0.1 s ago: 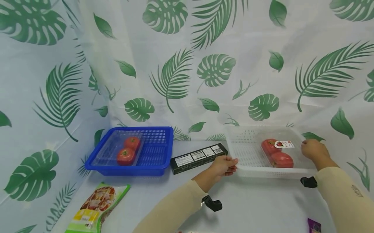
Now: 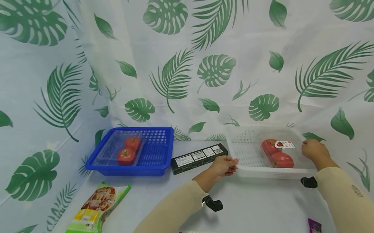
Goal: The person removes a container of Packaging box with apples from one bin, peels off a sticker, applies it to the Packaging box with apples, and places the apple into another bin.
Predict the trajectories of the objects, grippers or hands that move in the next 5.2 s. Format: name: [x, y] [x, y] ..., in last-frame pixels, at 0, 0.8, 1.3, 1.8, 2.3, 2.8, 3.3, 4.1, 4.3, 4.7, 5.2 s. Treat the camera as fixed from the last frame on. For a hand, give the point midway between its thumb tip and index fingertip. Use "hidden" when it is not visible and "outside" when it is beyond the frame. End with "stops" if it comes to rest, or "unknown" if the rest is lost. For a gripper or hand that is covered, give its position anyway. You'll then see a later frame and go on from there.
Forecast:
clear plastic box of red fruit: [123, 150] [123, 150] [123, 150] [123, 150] [123, 150] [124, 150] [123, 149] [127, 148] [128, 148] [131, 144] [135, 143]
left hand: [243, 161] [225, 158] [197, 154] [164, 144] [130, 138] [124, 136] [124, 139] [123, 137] [124, 137] [125, 134] [127, 131]

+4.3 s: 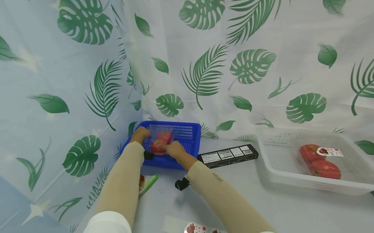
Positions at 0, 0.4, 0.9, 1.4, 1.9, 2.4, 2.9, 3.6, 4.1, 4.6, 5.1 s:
clear plastic box of red fruit: [158, 141] [161, 138] [164, 137] [167, 140] [173, 145] [179, 150] [186, 159] [201, 185] [213, 193] [225, 200] [230, 197]
left hand: [154, 131] [155, 128] [157, 125] [157, 123] [161, 123] [165, 131] [165, 142] [174, 165] [187, 180] [196, 195] [202, 197]
right hand: [171, 145] [174, 143] [183, 140] [189, 139] [198, 143] [207, 149] [217, 156] [238, 178] [250, 182] [258, 180] [261, 174]

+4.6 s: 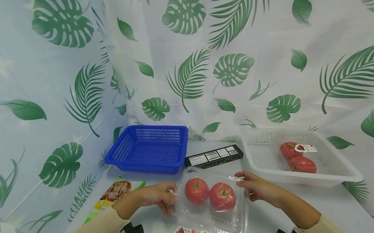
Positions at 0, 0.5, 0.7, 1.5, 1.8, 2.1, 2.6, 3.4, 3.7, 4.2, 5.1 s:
clear plastic box of red fruit: [211, 199] [216, 196] [216, 194] [213, 189] [213, 188] stops
strip of fruit stickers: [190, 230] [190, 230] [190, 230] [190, 230] [190, 230] [190, 230] [190, 230] [190, 230] [190, 230] outside outside
left hand: [183, 196] [189, 198] [190, 197] [193, 194] [193, 194] [194, 193] [194, 192] [185, 218] [182, 227] [184, 229] [190, 222]
right hand: [242, 178] [245, 172] [246, 171] [244, 166] [244, 165] [244, 166] [245, 166] [242, 178] [238, 184] [228, 196] [214, 214]

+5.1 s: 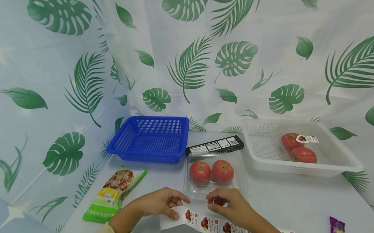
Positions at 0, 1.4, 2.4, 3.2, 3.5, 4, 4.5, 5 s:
strip of fruit stickers: [213, 224] [213, 215] [215, 215] [218, 217] [222, 224] stops
fruit label sticker: [192, 217] hidden [208, 206] [207, 205] [205, 206] [215, 195] stops
left hand: [190, 210] [212, 201] [203, 199] [192, 208] [191, 212] [190, 215] [188, 204] [192, 173]
right hand: [214, 203] [214, 208] [217, 207] [218, 204] [219, 203] [224, 193] [225, 190] [221, 187]

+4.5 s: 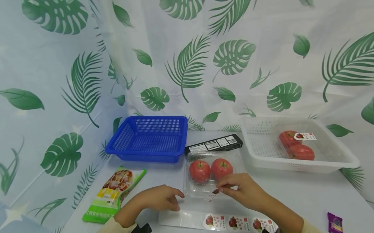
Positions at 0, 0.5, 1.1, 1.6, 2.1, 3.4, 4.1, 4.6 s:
fruit label sticker: [213, 194] [212, 193] [214, 183] [214, 173] [214, 169] stops
left hand: [189, 203] [192, 172] [195, 163] stops
right hand: [224, 188] [220, 185] [221, 173] [221, 165] [219, 160] stops

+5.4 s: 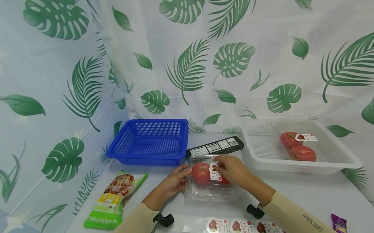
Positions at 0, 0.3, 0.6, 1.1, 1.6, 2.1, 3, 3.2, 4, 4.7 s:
right hand: [220, 165] [220, 165] [221, 164] [218, 165] [220, 171] [222, 179] [234, 174] [233, 171] [226, 174] [232, 180]

